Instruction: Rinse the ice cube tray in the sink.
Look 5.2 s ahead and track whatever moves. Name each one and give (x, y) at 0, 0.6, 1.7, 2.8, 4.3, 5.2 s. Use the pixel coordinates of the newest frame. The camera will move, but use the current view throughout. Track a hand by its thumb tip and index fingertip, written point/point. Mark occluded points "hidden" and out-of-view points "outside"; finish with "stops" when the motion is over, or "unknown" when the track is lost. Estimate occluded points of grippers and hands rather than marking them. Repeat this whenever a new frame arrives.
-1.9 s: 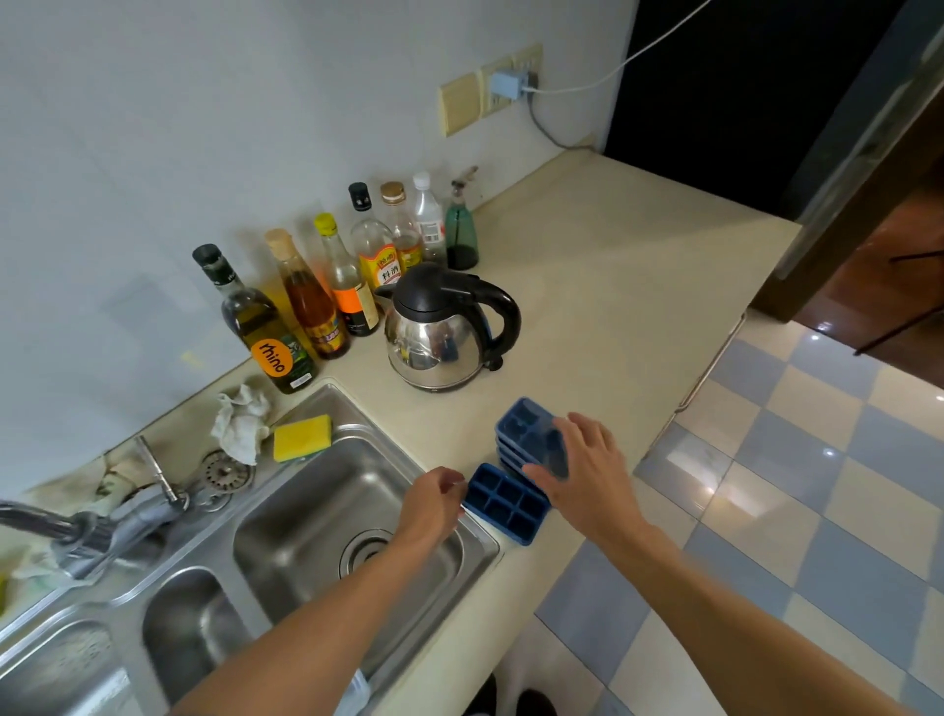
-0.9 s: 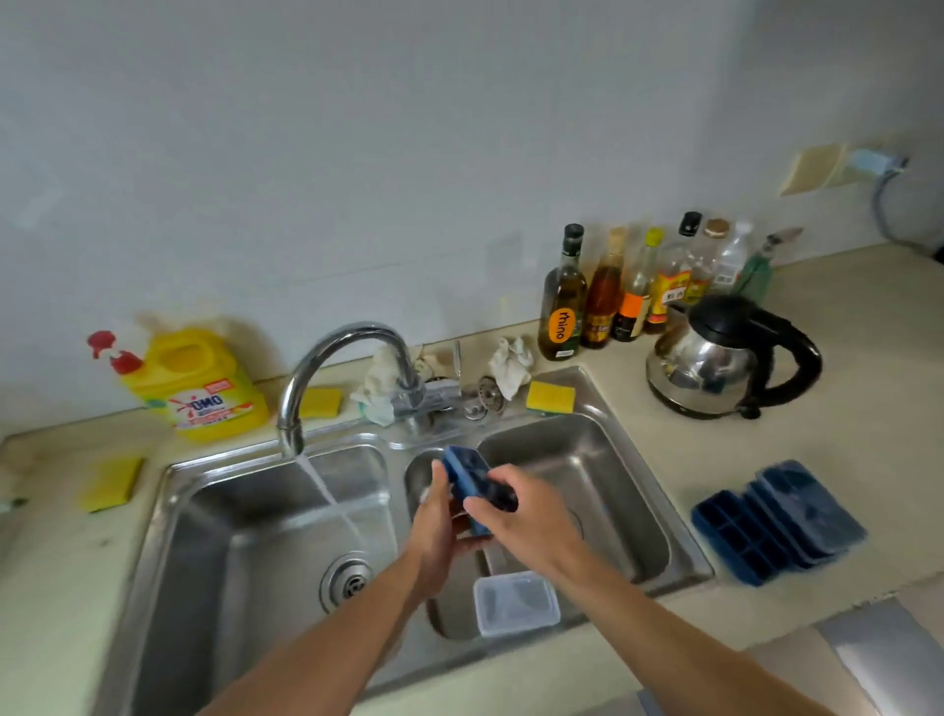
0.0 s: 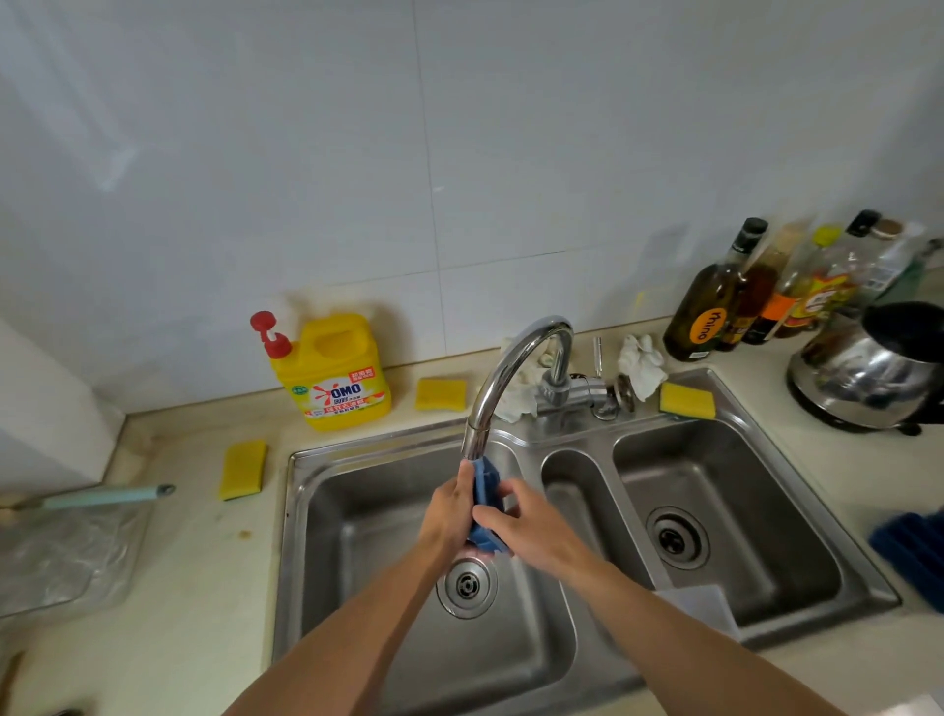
blue ice cube tray: (488, 505) (437, 477) (484, 494) (481, 479) (458, 468) (484, 479)
translucent plastic tray lid: (481, 499) (528, 446) (693, 621) (648, 605) stops
left hand: (469, 459)/(490, 489) (422, 440)/(436, 477) (481, 473)/(474, 477) (456, 479)/(468, 478) (427, 454)/(426, 462) (460, 498)/(476, 515)
right hand: (470, 509)/(484, 497) (531, 462)/(532, 465) (731, 643)/(674, 563) (511, 471)/(502, 466) (488, 472)/(480, 467) (489, 433)/(499, 453)

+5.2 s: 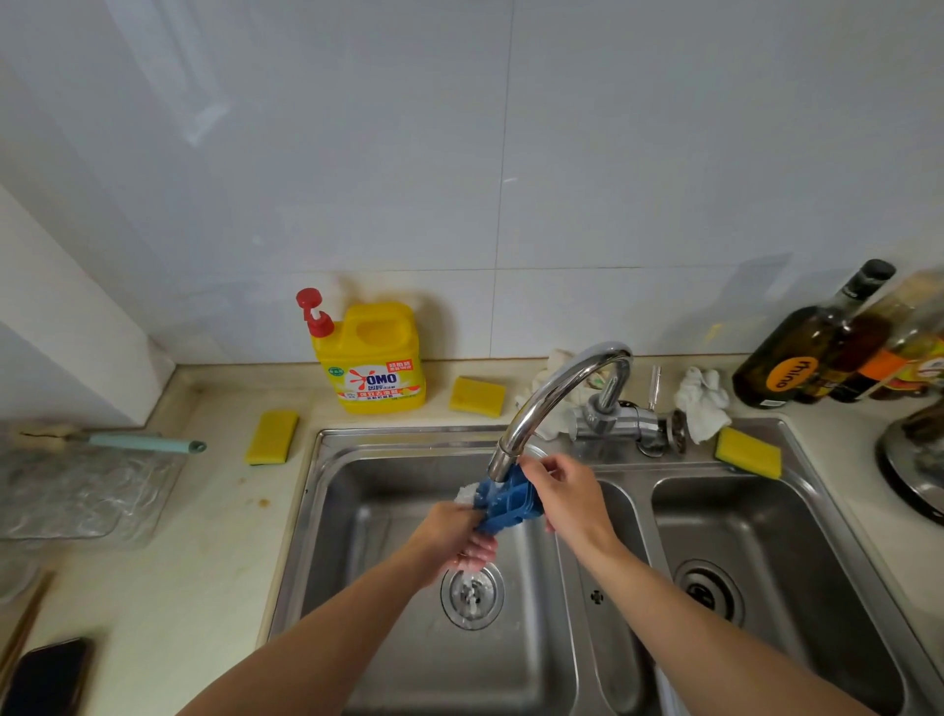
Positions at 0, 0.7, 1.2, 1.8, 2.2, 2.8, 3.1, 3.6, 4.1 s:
blue ice cube tray: (507, 500) (516, 501) (508, 487) (533, 483) (488, 482) (475, 476) (477, 475) (502, 497) (498, 497)
left hand: (479, 513)/(492, 535) (479, 518)/(495, 543) (466, 484)/(480, 487) (496, 494)/(510, 499) (455, 468)/(458, 479) (446, 456)/(446, 458) (448, 457)/(449, 460) (472, 498)/(483, 514) (454, 482)/(471, 504)
right hand: (520, 455)/(527, 477) (537, 459)/(541, 484) (541, 477)/(529, 478) (557, 456)/(555, 458) (525, 482)/(517, 481) (512, 483)/(501, 477) (515, 484)/(504, 478) (535, 477)/(530, 482) (535, 482)/(525, 484)

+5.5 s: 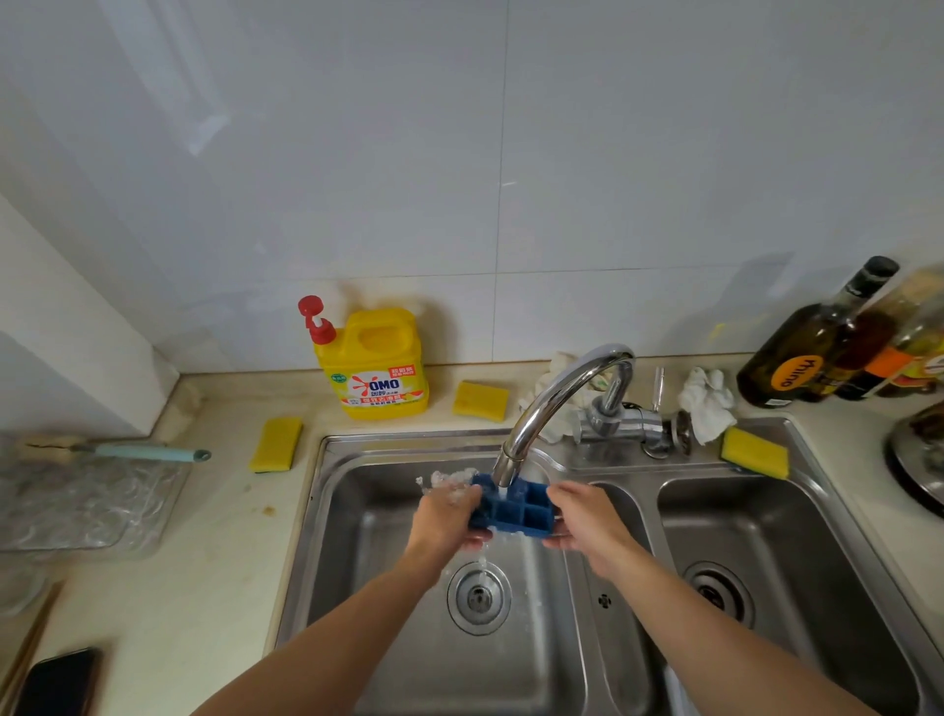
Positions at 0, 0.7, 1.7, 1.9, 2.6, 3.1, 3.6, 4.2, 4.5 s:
blue ice cube tray: (513, 506) (518, 513) (496, 511) (525, 535) (641, 537) (755, 514) (833, 567) (818, 600) (860, 596)
left hand: (474, 490)/(481, 496) (478, 491)/(493, 498) (457, 490)/(469, 492) (491, 512)/(503, 515) (603, 535)/(613, 535) (672, 543)/(684, 557) (774, 565)/(784, 581) (786, 554)/(790, 551) (810, 578)/(821, 558)
right hand: (545, 493)/(534, 490) (549, 486)/(536, 502) (519, 490)/(505, 513) (545, 510)/(533, 532) (679, 545)/(675, 545) (809, 532)/(804, 513) (889, 615)/(892, 571) (863, 631)/(862, 593) (940, 606)/(926, 617)

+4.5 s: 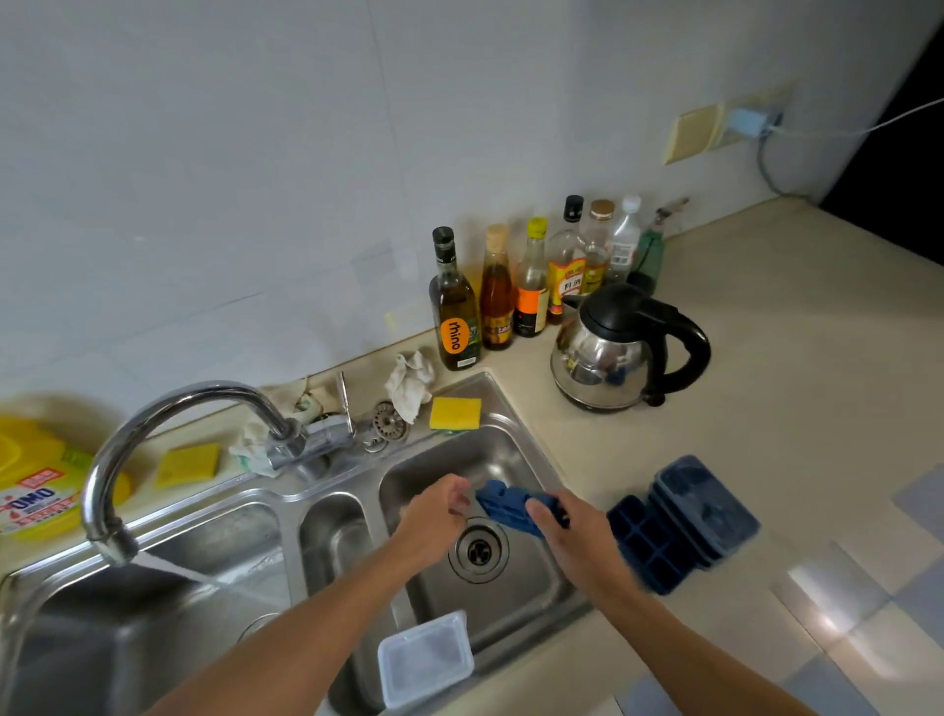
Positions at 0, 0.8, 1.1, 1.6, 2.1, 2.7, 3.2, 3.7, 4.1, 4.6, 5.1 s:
blue ice cube tray: (519, 508) (641, 534) stops
blue ice cube tray: (705, 509) (705, 509) (701, 497) (677, 479) (416, 493) (260, 595) (180, 581) (172, 586) (179, 577) (158, 573) (170, 588)
translucent plastic tray lid: (708, 503) (708, 503) (698, 491) (674, 473) (406, 489) (256, 588) (199, 575) (203, 578) (215, 569) (250, 538) (315, 549)
left hand: (458, 516)/(471, 493) (598, 508)/(615, 511) (601, 504)/(617, 506) (597, 492)/(590, 496) (374, 483)/(421, 494) (209, 564)/(281, 567) (167, 549)/(210, 573) (161, 556)/(192, 576) (169, 556)/(188, 577) (126, 538)/(164, 584) (153, 543)/(174, 582)
right hand: (530, 500)/(535, 510) (717, 498)/(713, 472) (700, 530)/(707, 485) (677, 511)/(685, 469) (410, 528)/(416, 479) (232, 632)/(255, 578) (137, 606)/(163, 582) (136, 598)/(151, 571) (138, 592)/(169, 558) (167, 571)/(208, 536) (246, 602)/(278, 548)

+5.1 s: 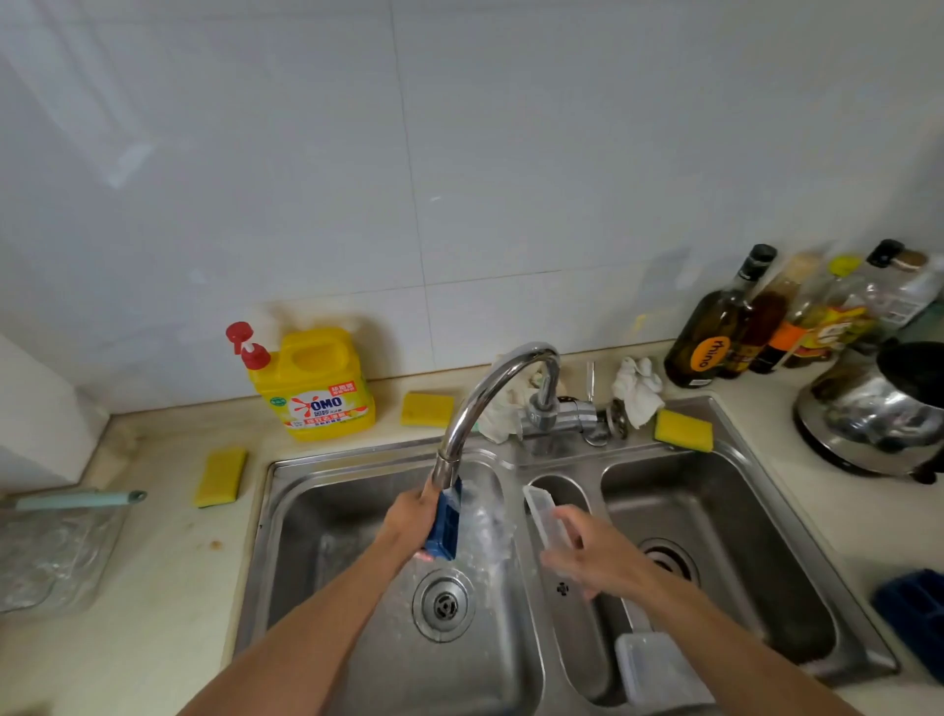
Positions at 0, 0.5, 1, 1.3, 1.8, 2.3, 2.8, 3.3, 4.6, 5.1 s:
blue ice cube tray: (444, 520) (462, 504) (465, 520) (460, 524) (447, 512) (457, 510) (463, 488) (424, 493) (440, 497) (454, 501)
translucent plastic tray lid: (547, 524) (634, 616) (638, 662) (638, 662) (638, 662) (638, 662) (638, 662) hidden hidden hidden
left hand: (437, 475)/(443, 516) (445, 481)/(457, 502) (445, 485)/(459, 509) (436, 482)/(460, 509) (421, 476)/(450, 491) (429, 509)/(443, 502) (443, 506)/(442, 492) (423, 507)/(401, 477) (429, 518)/(439, 494) (435, 519)/(451, 498)
right hand: (541, 558)/(543, 514) (684, 677)/(648, 596) (711, 680)/(648, 593) (591, 599)/(583, 526) (464, 527)/(476, 509) (478, 499)/(469, 492) (484, 499)/(478, 476) (444, 509)/(448, 502) (448, 498)/(451, 501) (457, 500)/(450, 483)

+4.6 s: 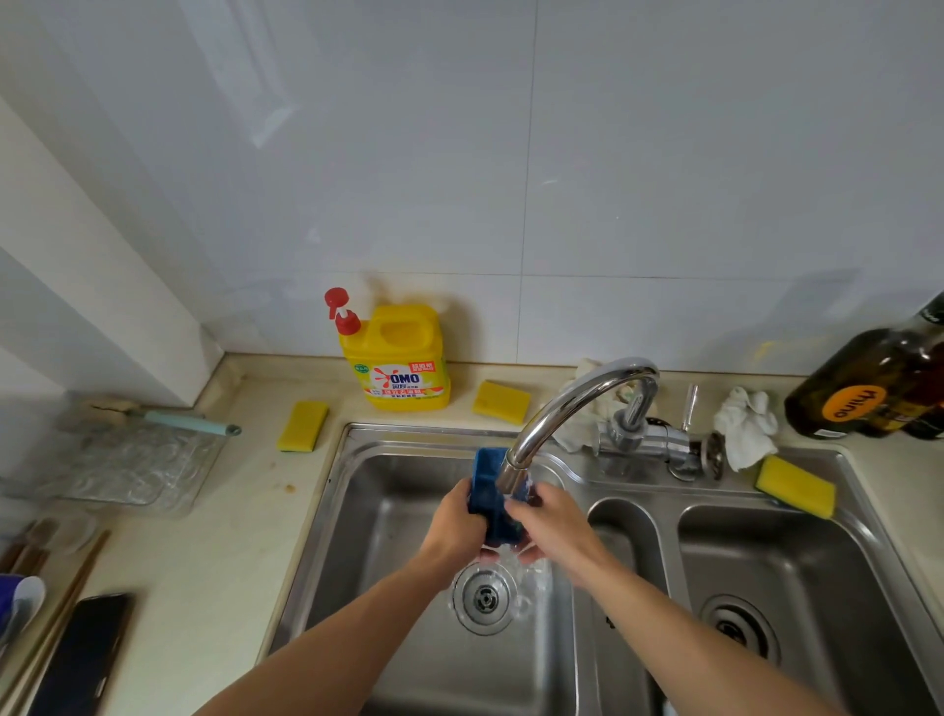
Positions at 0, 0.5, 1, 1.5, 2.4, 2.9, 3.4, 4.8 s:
blue ice cube tray: (499, 497) (512, 506) (491, 505) (494, 502) (495, 492) (489, 506) (511, 514) (514, 503)
left hand: (484, 516)/(498, 494) (490, 519)/(510, 501) (460, 502)/(481, 491) (468, 518)/(475, 486) (489, 496)/(478, 471) (476, 504)/(487, 477) (496, 502)/(498, 491) (484, 520)/(499, 498)
right hand: (506, 501)/(510, 504) (515, 505)/(511, 487) (524, 509)/(521, 505) (523, 509)/(513, 497) (520, 505)/(510, 509) (508, 510)/(509, 492) (509, 507)/(517, 488) (546, 506)/(536, 484)

